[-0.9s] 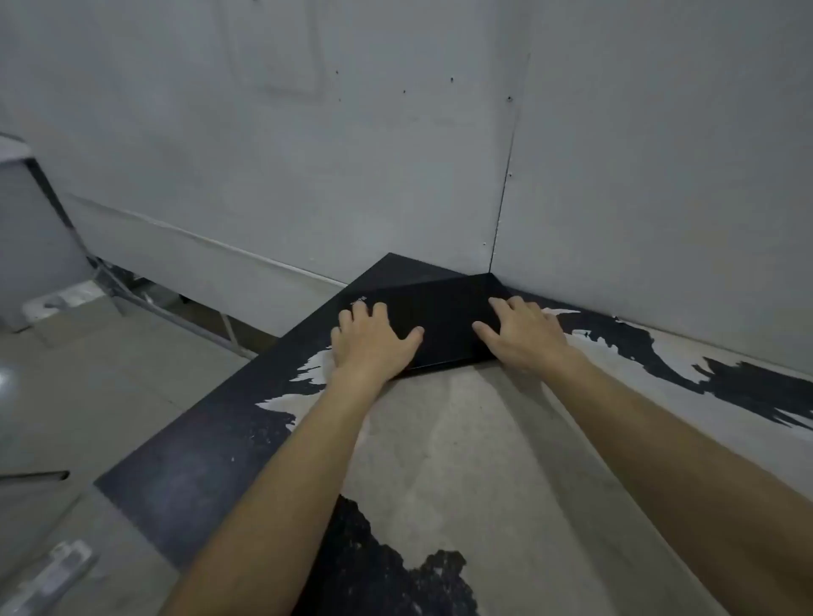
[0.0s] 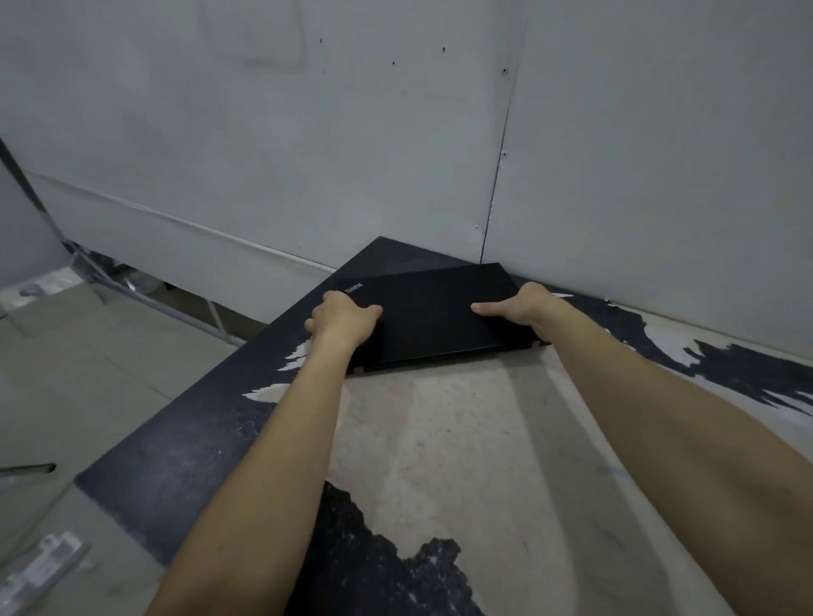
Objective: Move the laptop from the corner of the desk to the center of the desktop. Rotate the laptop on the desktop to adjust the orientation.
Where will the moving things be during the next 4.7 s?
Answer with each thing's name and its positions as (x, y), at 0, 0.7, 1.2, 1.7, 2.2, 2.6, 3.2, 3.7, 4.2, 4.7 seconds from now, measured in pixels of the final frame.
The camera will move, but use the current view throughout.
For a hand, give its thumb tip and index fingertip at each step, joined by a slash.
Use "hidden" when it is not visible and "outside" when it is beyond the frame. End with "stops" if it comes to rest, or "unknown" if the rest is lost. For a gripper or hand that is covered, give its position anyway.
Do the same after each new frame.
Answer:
black ThinkPad laptop: (432, 315) (563, 351) (713, 433) (732, 450) (760, 416) (748, 397) (697, 410) (709, 528) (728, 517) (769, 425)
left hand: (377, 306)/(338, 308) (489, 325)/(443, 303) (609, 391)/(552, 353) (608, 373)/(585, 361) (631, 339)/(640, 348) (683, 370)/(626, 352) (628, 354)/(626, 357) (659, 427)/(669, 427) (620, 361)/(673, 404) (569, 320)/(646, 353)
right hand: (466, 309)/(509, 315) (631, 351)/(652, 356) outside outside outside outside outside outside/(792, 451) outside outside

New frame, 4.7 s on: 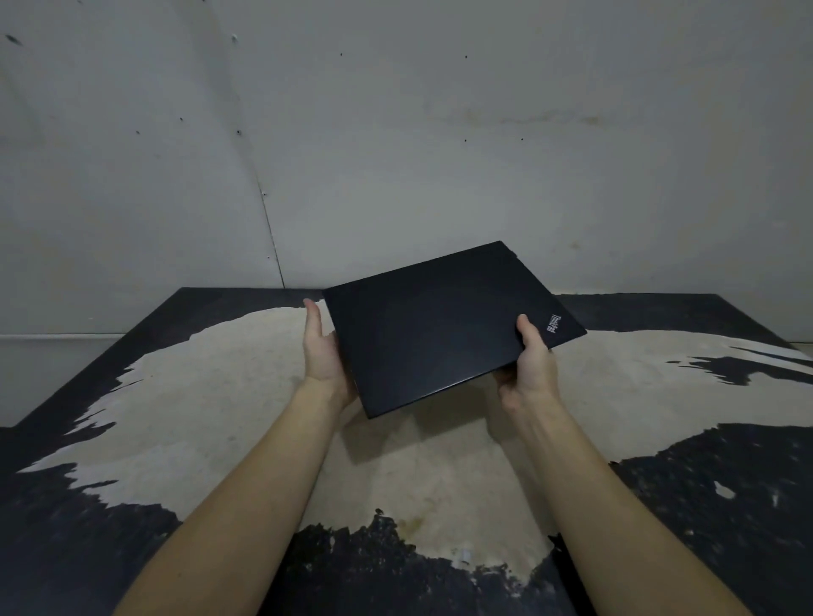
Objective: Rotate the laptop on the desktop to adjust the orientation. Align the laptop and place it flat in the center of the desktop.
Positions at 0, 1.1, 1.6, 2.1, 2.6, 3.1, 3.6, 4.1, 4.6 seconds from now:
black ThinkPad laptop: (441, 323) (421, 331) (426, 350) (434, 359) (442, 371) (447, 377) stops
left hand: (315, 297)/(379, 306) (342, 320)/(342, 320) (351, 339)/(332, 326) (359, 349)/(344, 340) (369, 358)/(351, 350) (376, 364)/(361, 357) (380, 365)/(365, 360) (416, 375)/(380, 347) (418, 374)/(382, 346)
right hand: (511, 318)/(507, 313) (528, 311)/(503, 324) (498, 341)/(502, 340) (505, 354)/(509, 353) (508, 359)/(515, 362) (514, 366)/(527, 370) (521, 369)/(541, 374) (478, 368)/(497, 345) (480, 369)/(499, 346)

